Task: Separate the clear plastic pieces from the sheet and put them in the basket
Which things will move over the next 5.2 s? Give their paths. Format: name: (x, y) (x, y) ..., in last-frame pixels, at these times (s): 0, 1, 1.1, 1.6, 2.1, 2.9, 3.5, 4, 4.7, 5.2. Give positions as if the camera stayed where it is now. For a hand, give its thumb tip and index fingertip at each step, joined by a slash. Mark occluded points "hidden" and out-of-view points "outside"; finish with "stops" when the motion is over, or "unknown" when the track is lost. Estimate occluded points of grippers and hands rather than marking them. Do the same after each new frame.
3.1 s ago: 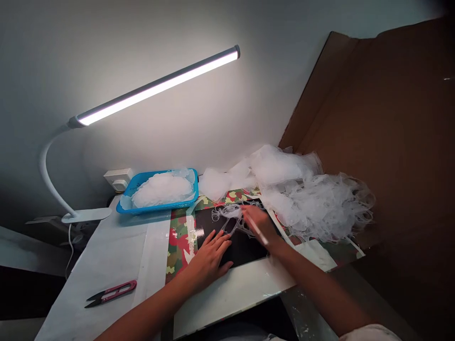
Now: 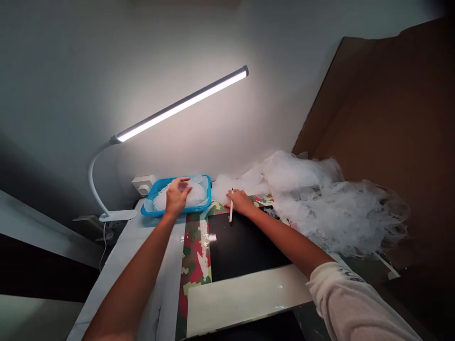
white craft knife: (232, 207) (250, 176) (248, 176) (288, 206) (284, 256) (291, 220) (297, 248) (289, 230) (321, 338) (305, 232)
clear molded plastic sheet: (231, 187) (278, 230) (281, 249) (243, 291) (248, 282) (252, 255) (248, 256) (248, 242) (249, 272) (245, 281)
right hand: (226, 204)/(227, 197) (232, 166)/(259, 173) (229, 169)/(259, 177) (265, 206)/(283, 218) (272, 247)/(268, 233) (285, 212)/(287, 212) (285, 241)/(281, 234) (280, 225)/(283, 226) (295, 323)/(305, 314) (292, 220)/(279, 222)

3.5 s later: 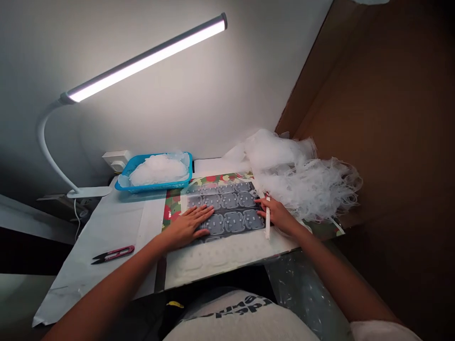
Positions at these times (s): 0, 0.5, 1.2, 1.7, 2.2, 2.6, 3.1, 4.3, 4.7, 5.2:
white craft knife: (268, 218) (262, 203) (275, 280) (275, 203) (264, 207) (260, 206) (259, 217) (258, 184) (266, 180) (247, 204)
clear molded plastic sheet: (224, 225) (225, 213) (223, 238) (220, 247) stops
clear plastic piece: hidden hidden (243, 203) (243, 203) (243, 203) (243, 203) (241, 201) (240, 206) (213, 200) hidden
left hand: (208, 232)/(215, 211) (207, 208)/(210, 196) (190, 249)/(184, 253) (240, 232)/(244, 214) (236, 230)/(243, 212) (235, 230)/(243, 213) (235, 230)/(244, 213) (240, 202)/(235, 209) (210, 197)/(212, 201) (220, 225)/(224, 212)
right hand: (258, 213)/(256, 207) (255, 198)/(257, 200) (257, 272)/(265, 265) (265, 193)/(254, 196) (248, 211)/(250, 213) (247, 210)/(249, 211) (245, 211)/(243, 213) (243, 191)/(250, 194) (250, 186)/(254, 190) (234, 207)/(238, 210)

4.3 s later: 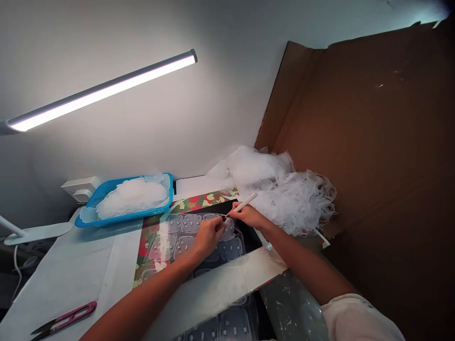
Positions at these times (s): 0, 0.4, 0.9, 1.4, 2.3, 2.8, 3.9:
white craft knife: (243, 204) (251, 199) (234, 227) (229, 231) (243, 217) (231, 205) (233, 204)
clear plastic piece: (227, 229) (196, 228) hidden hidden hidden hidden hidden
clear plastic piece: (212, 224) (212, 224) (212, 224) (210, 225) (216, 231) (214, 232) (198, 226)
left hand: (226, 226)/(222, 234) (193, 225)/(196, 229) (207, 254)/(211, 237) (206, 255)/(211, 239) (214, 221)/(213, 230) (212, 226)/(213, 231) (187, 227)/(191, 223)
right hand: (229, 213)/(236, 215) (236, 206)/(240, 209) (220, 232)/(225, 235) (217, 234)/(217, 237) (222, 220)/(228, 225) (215, 215)/(224, 217) (221, 210)/(228, 213)

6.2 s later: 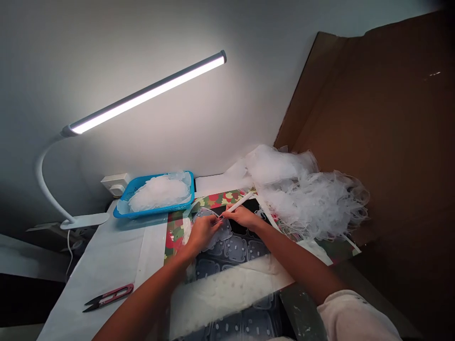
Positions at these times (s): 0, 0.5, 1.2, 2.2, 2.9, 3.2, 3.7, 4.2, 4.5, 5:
white craft knife: (238, 204) (243, 200) (214, 217) (234, 222) (233, 199) (243, 201) (270, 225) (273, 208) (268, 229) (264, 233)
clear molded plastic sheet: (226, 282) (226, 282) (226, 282) (226, 282) (226, 282) (226, 282) (222, 283) (227, 260) (222, 261) (222, 261)
clear plastic piece: (203, 218) (203, 218) (191, 221) (194, 227) (191, 229) (172, 184) hidden hidden hidden hidden
clear plastic piece: hidden (255, 251) (255, 251) (255, 251) (255, 251) (255, 251) (255, 251) (255, 251) (255, 251) (246, 224)
right hand: (222, 214)/(230, 216) (226, 204)/(230, 209) (201, 223)/(206, 226) (215, 219)/(218, 225) (220, 206)/(226, 208) (227, 206)/(232, 210) (252, 231)/(255, 234) (253, 206)/(254, 210) (252, 234)/(255, 238) (251, 235)/(254, 239)

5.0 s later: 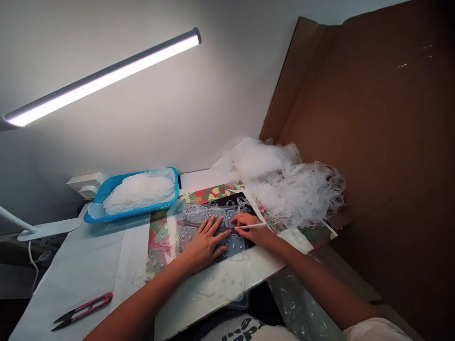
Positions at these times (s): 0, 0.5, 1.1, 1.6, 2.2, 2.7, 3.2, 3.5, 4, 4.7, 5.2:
white craft knife: (250, 226) (275, 208) (264, 204) (257, 201) (268, 199) (231, 224) (238, 224) (267, 210) (241, 201) (242, 201) (213, 218)
clear plastic piece: (232, 219) (249, 204) (234, 221) (233, 222) (192, 221) hidden hidden hidden hidden hidden hidden
clear plastic piece: (223, 242) (223, 242) (223, 242) (223, 242) (223, 242) (217, 219) (220, 212) (235, 206) (220, 222) (183, 227) hidden
left hand: (226, 248)/(231, 232) (225, 249)/(231, 234) (239, 219)/(234, 220) (236, 216)/(233, 220) (196, 221)/(201, 220) (209, 245)/(213, 230) (209, 246)/(213, 232) (210, 227)/(211, 227) (217, 218)/(217, 220) (184, 220)/(181, 228) (189, 239)/(196, 225)
right hand: (237, 229)/(240, 233) (257, 205)/(254, 207) (245, 209)/(249, 214) (240, 207)/(247, 211) (245, 202)/(248, 206) (218, 227)/(222, 231) (228, 214)/(225, 216) (246, 204)/(249, 211) (226, 208)/(231, 212) (225, 203)/(227, 207) (200, 221)/(204, 225)

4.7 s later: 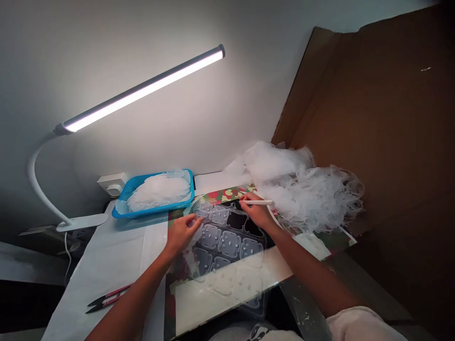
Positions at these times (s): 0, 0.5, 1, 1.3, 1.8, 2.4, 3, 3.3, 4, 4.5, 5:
white craft knife: (257, 203) (228, 218) (229, 224) (246, 209) (245, 215) (236, 193) (250, 240) (222, 211) (220, 219) (256, 195) (235, 201)
clear plastic piece: (219, 216) (219, 216) (217, 215) (230, 207) (219, 224) (211, 225) (195, 240) (190, 231) hidden hidden hidden
clear plastic piece: (203, 210) (203, 210) (203, 210) (203, 210) (203, 210) (203, 210) (203, 210) (203, 210) (203, 216) (226, 202) (214, 230)
left hand: (201, 218)/(198, 226) (204, 238)/(211, 225) (205, 238)/(211, 224) (205, 239)/(210, 226) (219, 214)/(218, 220) (208, 221)/(207, 226) (192, 236)/(197, 237) (187, 226)/(188, 229) (190, 240)/(202, 221) (194, 229)/(202, 218) (207, 223)/(206, 223)
right hand: (240, 204)/(242, 207) (216, 221)/(219, 224) (216, 224)/(219, 228) (234, 204)/(231, 207) (226, 218)/(231, 223) (225, 200)/(232, 202) (233, 247)/(231, 251) (210, 218)/(213, 222) (206, 220)/(207, 224) (238, 194)/(241, 200) (216, 211)/(221, 213)

